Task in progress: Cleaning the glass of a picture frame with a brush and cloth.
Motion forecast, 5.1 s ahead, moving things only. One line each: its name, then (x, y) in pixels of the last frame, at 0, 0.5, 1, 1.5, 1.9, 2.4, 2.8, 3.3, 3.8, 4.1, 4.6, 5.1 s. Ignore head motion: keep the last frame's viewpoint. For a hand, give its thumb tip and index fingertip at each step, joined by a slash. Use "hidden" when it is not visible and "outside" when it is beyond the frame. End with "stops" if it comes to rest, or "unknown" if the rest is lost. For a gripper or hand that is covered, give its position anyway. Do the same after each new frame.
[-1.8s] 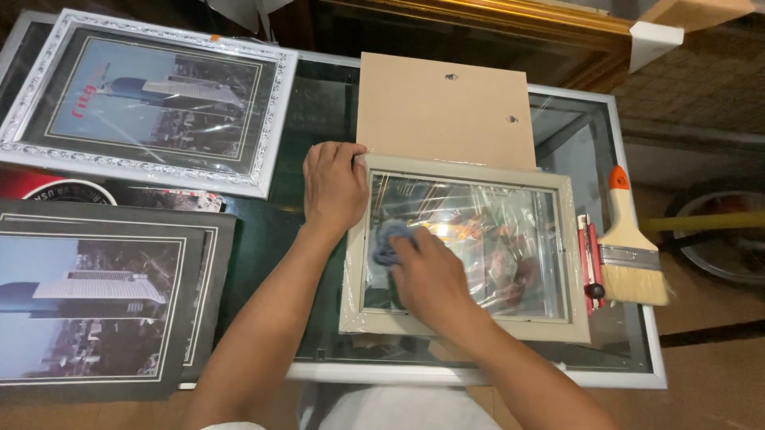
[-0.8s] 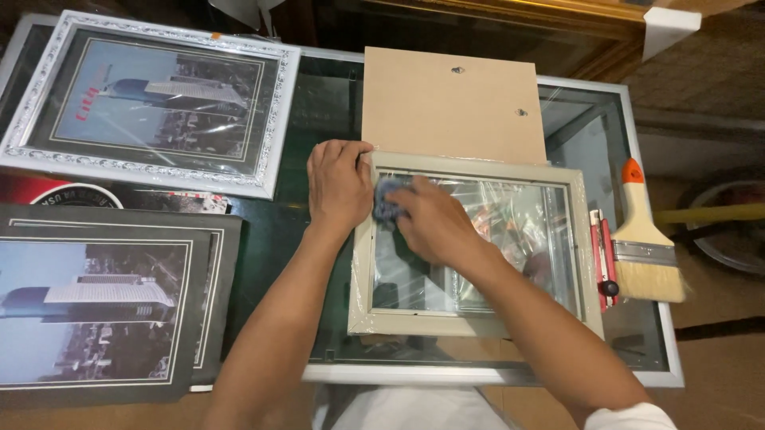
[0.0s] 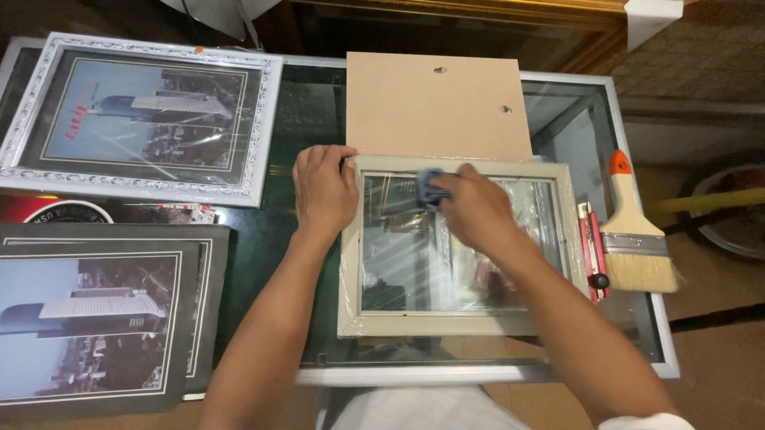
small blue cloth: (432, 189) (530, 240) (434, 289) (508, 278) (425, 256) (532, 235) (390, 228) (539, 213) (410, 193) (542, 197) (401, 182) (511, 191)
right hand: (449, 206)/(434, 188) (549, 266)/(534, 235) (456, 302)/(425, 289) (538, 300)/(510, 272) (420, 286)/(422, 249) (528, 259)/(530, 235) (396, 252)/(384, 225) (543, 235)/(541, 211) (418, 216)/(412, 190) (545, 218)/(547, 199) (418, 205)/(407, 180) (515, 214)/(512, 193)

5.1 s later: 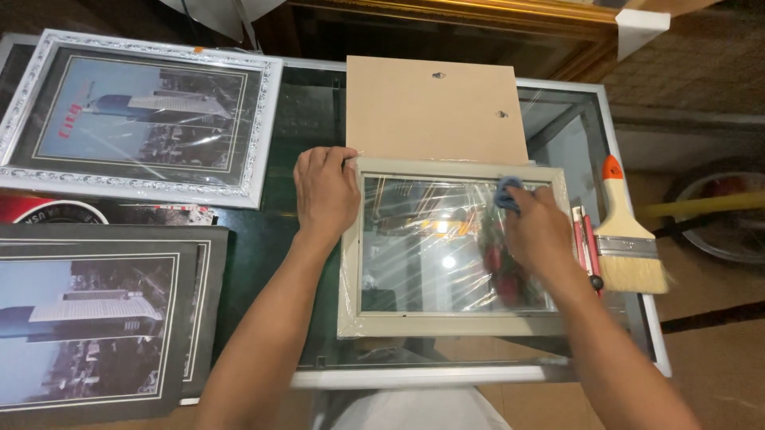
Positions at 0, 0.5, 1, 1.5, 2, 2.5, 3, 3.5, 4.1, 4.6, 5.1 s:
small blue cloth: (509, 193) (443, 205) (409, 227) (541, 244) (392, 270) (535, 269) (373, 205) (512, 192) (424, 283) (578, 124) (577, 134)
right hand: (513, 217)/(509, 196) (451, 229)/(443, 203) (413, 254)/(411, 225) (542, 269)/(543, 247) (402, 299)/(387, 265) (539, 304)/(538, 271) (394, 229)/(379, 208) (532, 215)/(519, 193) (452, 307)/(421, 293) (584, 130)/(601, 117) (617, 215)/(629, 227)

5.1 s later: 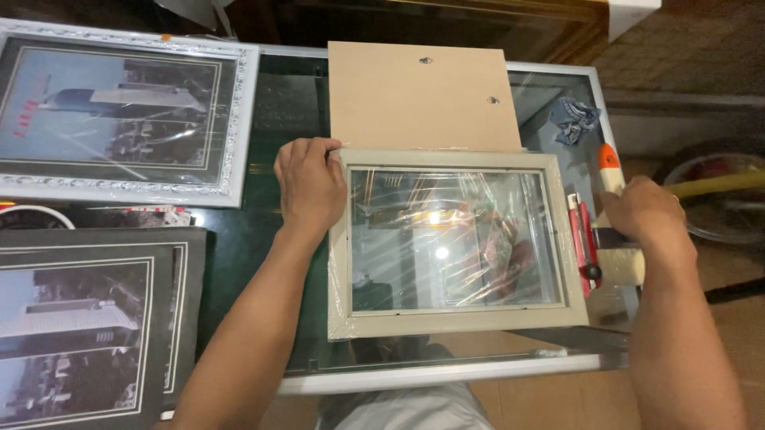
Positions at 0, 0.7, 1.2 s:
wide paintbrush with orange-tipped handle: (617, 216) (409, 174) (585, 188)
right hand: (612, 200)/(624, 212) (397, 165)/(401, 147) (577, 173)/(577, 154)

